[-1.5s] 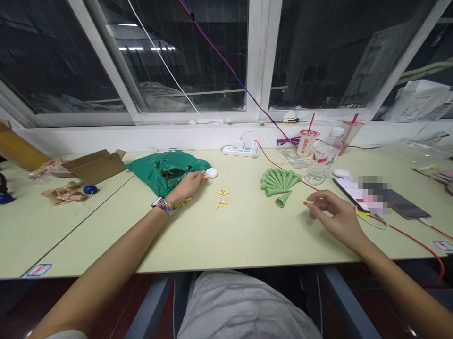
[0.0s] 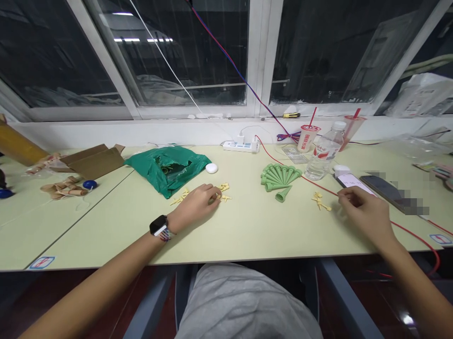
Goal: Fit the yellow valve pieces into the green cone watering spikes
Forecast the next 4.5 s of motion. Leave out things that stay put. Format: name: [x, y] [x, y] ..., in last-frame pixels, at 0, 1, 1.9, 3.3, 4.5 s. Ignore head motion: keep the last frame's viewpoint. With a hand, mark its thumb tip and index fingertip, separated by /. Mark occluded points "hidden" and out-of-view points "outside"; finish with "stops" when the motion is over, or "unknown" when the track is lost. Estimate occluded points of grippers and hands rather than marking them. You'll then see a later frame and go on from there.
yellow valve stem: [220, 198] [248, 193] [252, 195] [249, 191] [200, 181]
yellow valve piece: [222, 197] [251, 193] [254, 195] [253, 193] [310, 192]
left hand: [219, 199]/[222, 200] [251, 192]/[252, 192] [253, 195]/[254, 195] [252, 188]/[243, 198] [198, 180]/[197, 183]
right hand: [341, 199]/[339, 198] [248, 195]/[254, 204] [255, 194]/[254, 202] [256, 191]/[259, 198] [310, 194]/[309, 194]

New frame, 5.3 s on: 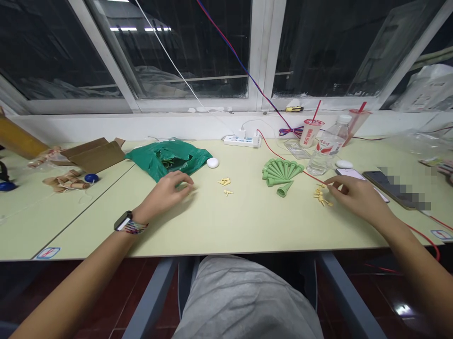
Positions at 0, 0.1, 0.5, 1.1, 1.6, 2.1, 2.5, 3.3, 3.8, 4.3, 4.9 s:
yellow valve stem: [229, 193] [229, 193] [233, 193] [250, 175] [252, 186] [251, 188] [251, 182] [251, 185] [250, 184] [237, 169] [191, 183]
yellow valve piece: [226, 192] [226, 192] [231, 193] [252, 178] [254, 187] [253, 189] [253, 183] [253, 186] [254, 185] [275, 177] [324, 186]
left hand: [193, 187]/[193, 187] [206, 191]/[208, 189] [233, 194]/[236, 197] [250, 174]/[248, 175] [252, 185]/[251, 189] [255, 187]/[250, 191] [255, 180]/[244, 194] [250, 179]/[239, 194] [249, 180]/[243, 192] [235, 169]/[232, 173] [191, 181]/[190, 184]
right hand: [330, 187]/[325, 186] [327, 187]/[322, 185] [303, 183]/[298, 183] [251, 175]/[249, 186] [250, 191]/[254, 196] [256, 189]/[259, 195] [258, 183]/[258, 191] [259, 183]/[261, 192] [258, 183]/[261, 192] [278, 179]/[279, 181] [326, 190]/[322, 187]

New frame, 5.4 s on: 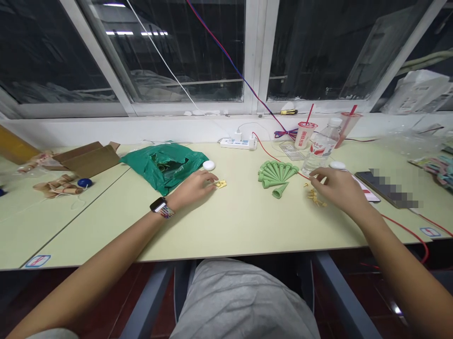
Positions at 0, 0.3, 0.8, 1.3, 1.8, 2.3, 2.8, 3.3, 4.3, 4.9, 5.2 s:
yellow valve stem: [217, 185] [217, 184] [242, 179] [243, 189] [243, 196] [244, 187] [242, 190] [244, 189] [226, 175] [180, 190] [181, 191]
yellow valve piece: hidden [219, 184] [244, 180] [244, 190] [246, 197] [246, 189] [245, 192] [248, 190] [261, 180] [321, 184] hidden
left hand: [216, 185]/[218, 183] [216, 183]/[217, 185] [248, 181]/[245, 181] [243, 189]/[244, 188] [245, 196]/[245, 198] [244, 185]/[244, 186] [241, 186]/[235, 197] [242, 186]/[232, 197] [221, 175]/[221, 180] [179, 190]/[180, 191] [179, 189]/[184, 188]
right hand: [313, 180]/[310, 178] [311, 168]/[309, 170] [239, 175]/[245, 185] [242, 187]/[244, 195] [244, 200]/[255, 209] [248, 189]/[250, 194] [246, 193]/[250, 197] [248, 191]/[251, 194] [264, 182]/[265, 184] [321, 188]/[320, 187] [319, 179]/[311, 177]

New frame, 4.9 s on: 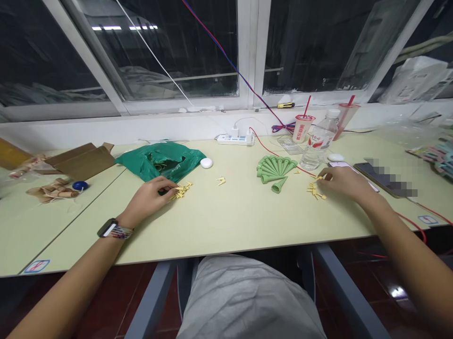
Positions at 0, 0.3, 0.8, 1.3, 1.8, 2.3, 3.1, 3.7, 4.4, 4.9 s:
yellow valve stem: [219, 180] [219, 180] [219, 180] [219, 180] [223, 179] [241, 183] [243, 192] [243, 192] [245, 194] [243, 188]
yellow valve piece: [223, 178] [223, 178] [223, 178] [223, 178] [225, 179] [243, 184] [245, 192] [244, 193] [247, 195] [245, 188]
left hand: [177, 190]/[178, 191] [176, 189]/[182, 187] [186, 189]/[190, 184] [217, 181]/[222, 178] [224, 178]/[224, 181] [243, 183]/[245, 184] [243, 193]/[246, 193] [237, 198]/[243, 199] [239, 197]/[242, 198] [240, 191]/[243, 191]
right hand: [320, 181]/[319, 181] [317, 172]/[309, 171] [313, 178]/[304, 180] [307, 168]/[297, 172] [265, 167]/[258, 174] [244, 186]/[246, 191] [244, 192]/[246, 198] [243, 195]/[244, 203] [247, 197]/[255, 206] [245, 191]/[243, 192]

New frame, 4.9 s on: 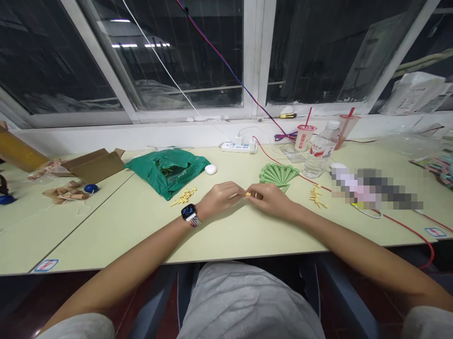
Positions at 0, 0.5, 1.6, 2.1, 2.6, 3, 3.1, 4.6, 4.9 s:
yellow valve stem: [246, 194] [247, 193] [246, 190] [245, 192] [245, 191] [231, 179] [212, 171] hidden hidden
yellow valve piece: [248, 194] [249, 193] [250, 191] [250, 192] [250, 192] [259, 185] [272, 178] hidden hidden
yellow valve stem: [225, 190] [225, 190] [225, 190] [225, 190] [225, 190] [225, 190] [225, 190] [230, 186] [245, 191]
yellow valve piece: [228, 188] [228, 188] [228, 188] [228, 188] [228, 188] [228, 188] [228, 188] [232, 186] [246, 191]
left hand: [244, 197]/[246, 197] [246, 195]/[245, 195] [243, 189]/[238, 199] [242, 188]/[239, 197] [243, 192]/[240, 197] [228, 178]/[224, 187] [209, 173]/[208, 179] [231, 186]/[231, 189] [242, 196]/[247, 191]
right hand: [248, 198]/[247, 198] [250, 196]/[249, 197] [252, 193]/[252, 195] [253, 193]/[253, 195] [253, 193]/[253, 194] [260, 187]/[259, 188] [275, 182]/[272, 181] [273, 174]/[270, 177] [242, 190]/[248, 198]

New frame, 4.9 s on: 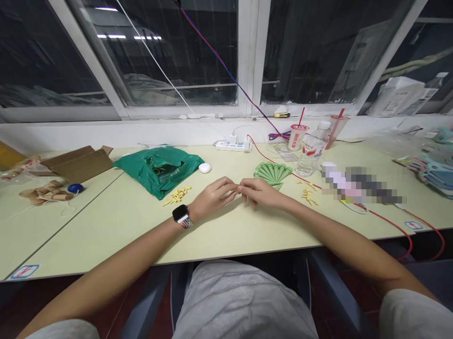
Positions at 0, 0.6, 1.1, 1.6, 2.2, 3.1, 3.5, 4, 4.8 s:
yellow valve stem: [239, 189] [242, 198] [240, 202] [239, 202] [238, 191] [238, 192] [239, 192] [237, 192] [185, 188]
yellow valve piece: [240, 189] [243, 198] [244, 203] [243, 204] [240, 192] [241, 192] [242, 193] [241, 193] [314, 187]
left hand: [236, 194]/[241, 190] [237, 199]/[245, 198] [240, 205]/[242, 206] [240, 203]/[240, 206] [239, 189]/[234, 198] [237, 190]/[229, 201] [236, 191]/[234, 198] [234, 188]/[228, 199] [181, 186]/[181, 187]
right hand: [236, 188]/[242, 196] [239, 200]/[244, 203] [241, 206]/[242, 213] [239, 207]/[246, 215] [244, 193]/[246, 200] [245, 192]/[249, 199] [245, 192]/[248, 199] [245, 191]/[248, 197] [315, 188]/[324, 193]

